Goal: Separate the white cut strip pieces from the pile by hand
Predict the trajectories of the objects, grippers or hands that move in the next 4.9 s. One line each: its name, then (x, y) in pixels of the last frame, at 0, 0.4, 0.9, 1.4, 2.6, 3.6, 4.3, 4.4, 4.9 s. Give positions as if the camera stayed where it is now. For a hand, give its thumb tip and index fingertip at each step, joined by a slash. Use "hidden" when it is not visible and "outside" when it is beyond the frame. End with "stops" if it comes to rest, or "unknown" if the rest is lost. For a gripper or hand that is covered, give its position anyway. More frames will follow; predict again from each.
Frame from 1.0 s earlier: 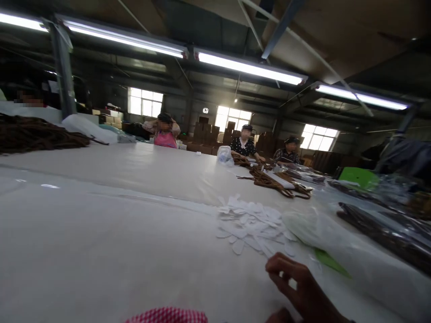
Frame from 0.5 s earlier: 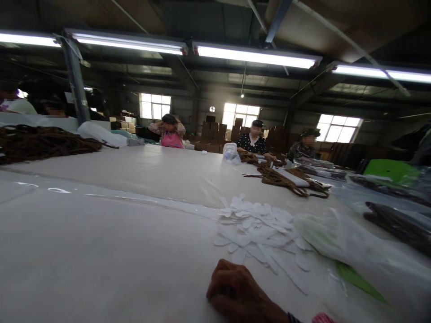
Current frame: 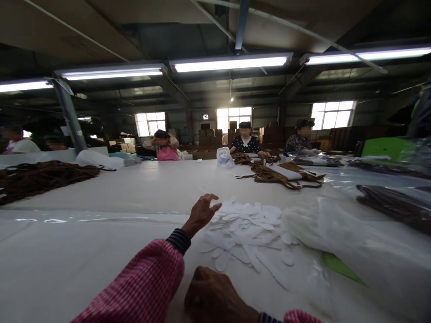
small bunch of white cut strips: hidden hidden hidden hidden hidden (203, 241) (213, 267) stops
left hand: (219, 206)/(218, 201) (233, 218)/(233, 216) (240, 218)/(238, 216) (238, 217)/(238, 210) (242, 218)/(244, 210) (204, 245)/(204, 257) (214, 250)/(215, 261) (214, 251)/(212, 265) (210, 248)/(213, 257)
right hand: (189, 317)/(184, 309) (182, 317)/(181, 303) (183, 312)/(188, 305) (187, 315)/(195, 306) (183, 310)/(196, 301) (212, 252)/(209, 249) (208, 264)/(211, 277) (206, 267)/(208, 280) (208, 265)/(210, 272)

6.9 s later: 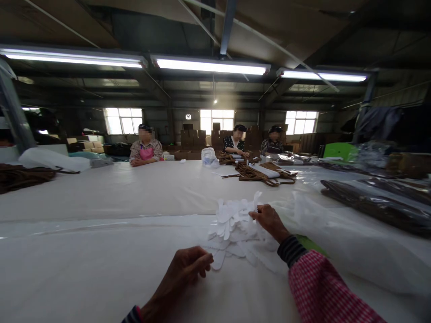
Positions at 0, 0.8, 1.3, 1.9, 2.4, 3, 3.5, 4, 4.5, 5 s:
stack of white cut strips: hidden hidden hidden hidden hidden (242, 216) (210, 227) (204, 236) (205, 238) (218, 246)
left hand: (212, 254)/(210, 269) (223, 269)/(219, 282) stops
right hand: (252, 214)/(258, 220) (239, 227)/(235, 221) (242, 216)/(240, 212) (244, 230)/(235, 221) (234, 230)/(229, 218) (250, 203)/(248, 210) (224, 231)/(217, 230) (223, 230)/(222, 237) (240, 212)/(243, 216) (220, 234)/(225, 245)

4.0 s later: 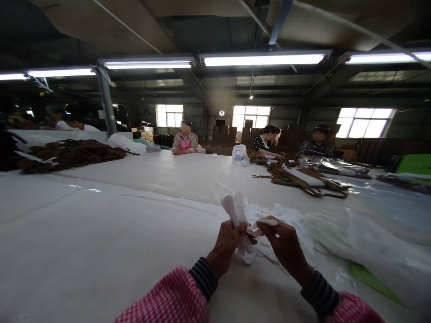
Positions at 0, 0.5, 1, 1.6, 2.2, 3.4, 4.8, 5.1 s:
stack of white cut strips: (238, 226) (240, 228) (252, 239) (242, 244) (244, 245) (243, 247) (241, 252) (241, 253)
left hand: (252, 223)/(250, 227) (252, 226)/(246, 230) (266, 240)/(266, 246) (257, 230)/(256, 236) (257, 229)/(257, 235) (257, 231)/(254, 236) (260, 235)/(256, 240) (261, 234)/(259, 241)
right hand: (259, 226)/(257, 232) (277, 213)/(278, 218) (257, 228)/(259, 240) (261, 217)/(265, 236) (260, 225)/(263, 234) (272, 219)/(276, 227) (257, 223)/(263, 235) (254, 232)/(259, 240)

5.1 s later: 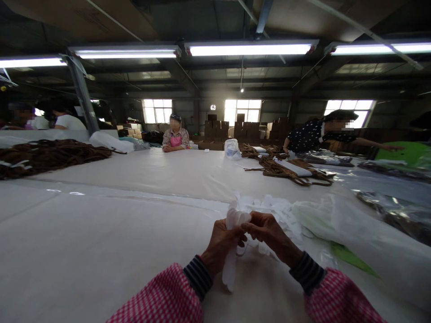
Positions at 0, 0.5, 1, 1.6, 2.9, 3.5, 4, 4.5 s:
stack of white cut strips: (232, 245) (231, 244) (230, 243) (227, 248) (229, 245) (228, 241) (229, 241) (232, 232)
white cut strip: (244, 221) (249, 236) hidden hidden hidden hidden hidden hidden
white serrated cut strip: hidden hidden (262, 253) (267, 225) hidden hidden hidden hidden
white cut strip: hidden hidden hidden hidden (245, 240) (238, 237) (268, 223) hidden
left hand: (251, 226)/(250, 232) (246, 220)/(246, 228) (247, 221)/(242, 230) (231, 205)/(239, 220) (247, 222)/(245, 223) (245, 225)/(241, 232) (231, 205)/(238, 215) (233, 207)/(242, 214)
right hand: (244, 224)/(249, 231) (257, 216)/(259, 216) (253, 222)/(248, 225) (268, 207)/(269, 209) (246, 221)/(248, 229) (249, 230)/(244, 228) (269, 208)/(270, 211) (232, 237)/(240, 239)

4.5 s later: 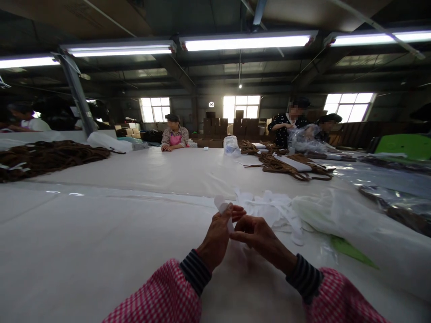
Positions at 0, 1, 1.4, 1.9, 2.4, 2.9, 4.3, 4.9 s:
stack of white cut strips: (230, 229) (237, 240) (239, 240) (232, 232) (231, 230) (240, 231) (236, 231) (241, 234)
white serrated cut strip: hidden hidden hidden (246, 231) (259, 217) (262, 220) (262, 246) (262, 249)
left hand: (231, 204)/(240, 210) (238, 208)/(252, 214) (242, 210)/(251, 211) (240, 208)/(243, 216) (237, 208)/(240, 216) (242, 211)/(253, 217) (240, 211)/(240, 219) (240, 209)/(256, 219)
right hand: (230, 233)/(239, 235) (233, 232)/(245, 239) (237, 226)/(240, 232) (244, 218)/(248, 224) (241, 226)/(242, 224) (239, 222)/(235, 219) (240, 225)/(236, 223) (237, 229)/(243, 229)

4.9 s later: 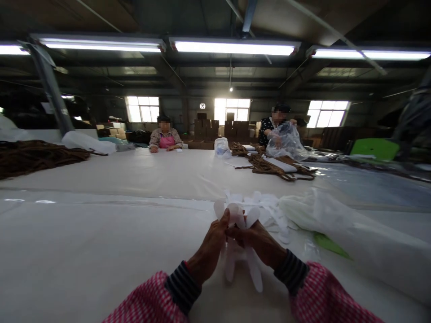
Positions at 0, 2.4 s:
left hand: (231, 212)/(246, 221) (234, 208)/(240, 204)
right hand: (227, 232)/(233, 232) (274, 215)/(277, 204)

